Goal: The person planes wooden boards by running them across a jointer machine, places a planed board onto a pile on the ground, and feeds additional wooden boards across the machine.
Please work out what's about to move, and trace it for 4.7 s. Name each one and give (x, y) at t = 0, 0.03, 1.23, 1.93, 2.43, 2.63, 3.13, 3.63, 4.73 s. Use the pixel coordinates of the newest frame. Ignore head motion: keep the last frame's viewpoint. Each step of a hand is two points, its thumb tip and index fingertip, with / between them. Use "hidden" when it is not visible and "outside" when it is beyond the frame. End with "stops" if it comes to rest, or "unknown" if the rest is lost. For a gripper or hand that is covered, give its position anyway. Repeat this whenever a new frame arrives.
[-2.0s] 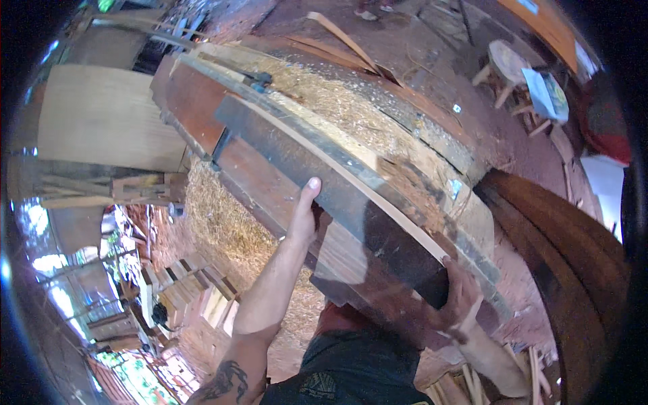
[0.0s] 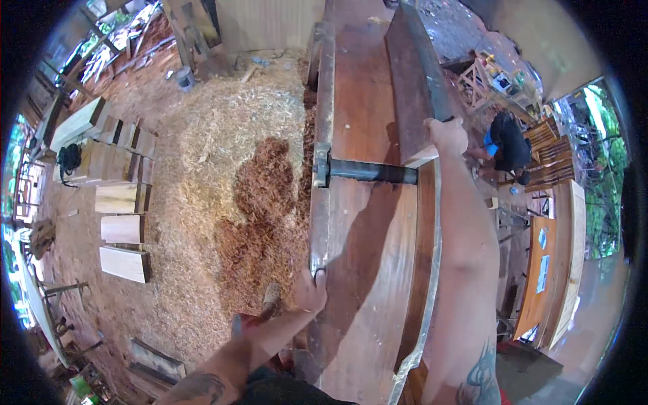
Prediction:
thick wooden board with dark edges and a pale planed face: (416, 79) (415, 77) (307, 366) outside (400, 385) (408, 371) (430, 303) (436, 220) (421, 100)
left hand: (319, 262)/(306, 249) (319, 267)/(307, 254) (279, 324)/(299, 322) outside/(382, 393) (413, 386)/(400, 351) (423, 370)/(412, 355) (446, 279)/(423, 250) (445, 186)/(418, 179) (428, 128)/(428, 138)
right hand: (430, 120)/(455, 121) (429, 117)/(454, 118) outside outside outside outside (395, 391)/(428, 380) (418, 327)/(454, 310) (433, 154)/(464, 141)

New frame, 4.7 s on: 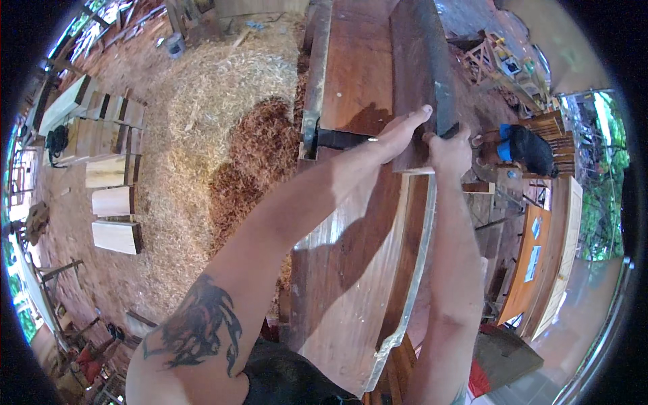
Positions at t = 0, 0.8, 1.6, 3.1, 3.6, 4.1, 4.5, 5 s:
thick wooden board with dark edges and a pale planed face: (421, 73) (416, 41) (307, 264) (301, 390) outside outside (307, 397) (300, 399)
left hand: (426, 103)/(426, 113) (312, 231)/(292, 218) (222, 213)/(220, 199) (303, 329)/(299, 327) (302, 341)/(314, 324) (288, 348)/(307, 324) (311, 340)/(311, 330) (326, 367)/(315, 353)
right hand: (430, 131)/(465, 122) (427, 83)/(456, 86) (332, 369)/(360, 355) outside outside outside outside outside

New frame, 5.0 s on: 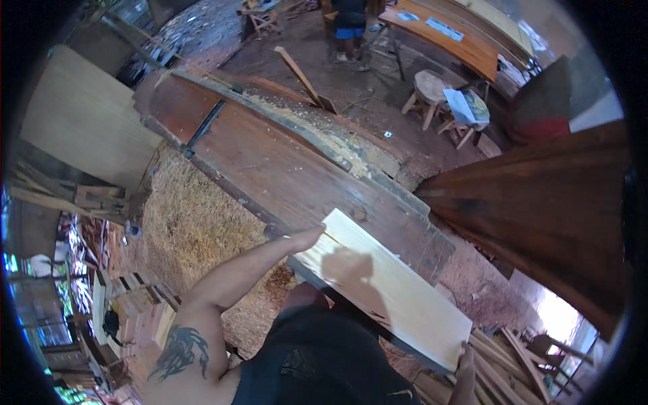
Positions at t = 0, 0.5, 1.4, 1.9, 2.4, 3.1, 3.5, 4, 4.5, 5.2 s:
thick wooden board with dark edges and a pale planed face: (383, 291) (395, 267) (373, 224) (345, 180) (285, 133) (228, 104) (207, 93) (186, 87) (179, 85) (167, 83)
left hand: (323, 222)/(321, 231) (311, 219)/(327, 225) (329, 228)/(326, 226) (355, 176)/(337, 183) (293, 126)/(286, 138) (226, 92)/(228, 114) (216, 95)/(228, 107) (208, 96)/(225, 100) (207, 111)/(212, 115) (227, 175)/(219, 185)

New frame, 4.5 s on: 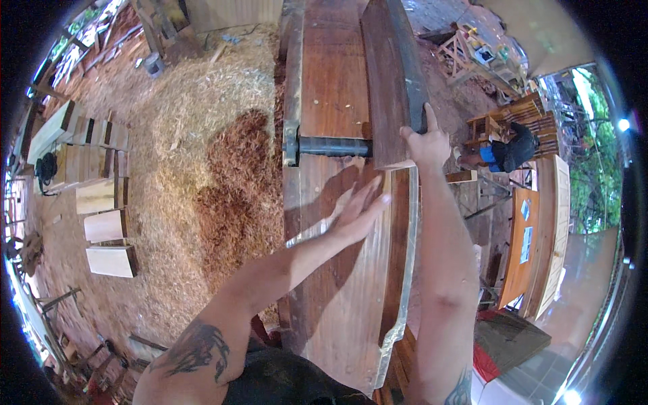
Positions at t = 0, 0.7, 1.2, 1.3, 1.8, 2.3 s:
thick wooden board with dark edges and a pale planed face: (395, 73) (385, 37) (312, 142) (297, 213) (321, 391) outside
left hand: (386, 192)/(375, 175) (302, 232)/(281, 219) (299, 223)/(284, 209) (258, 218)/(255, 206) (279, 322)/(276, 302) (336, 364)/(332, 354)
right hand: (404, 127)/(428, 102) (391, 80)/(418, 78) (342, 265)/(382, 246) (337, 323)/(371, 304) outside outside

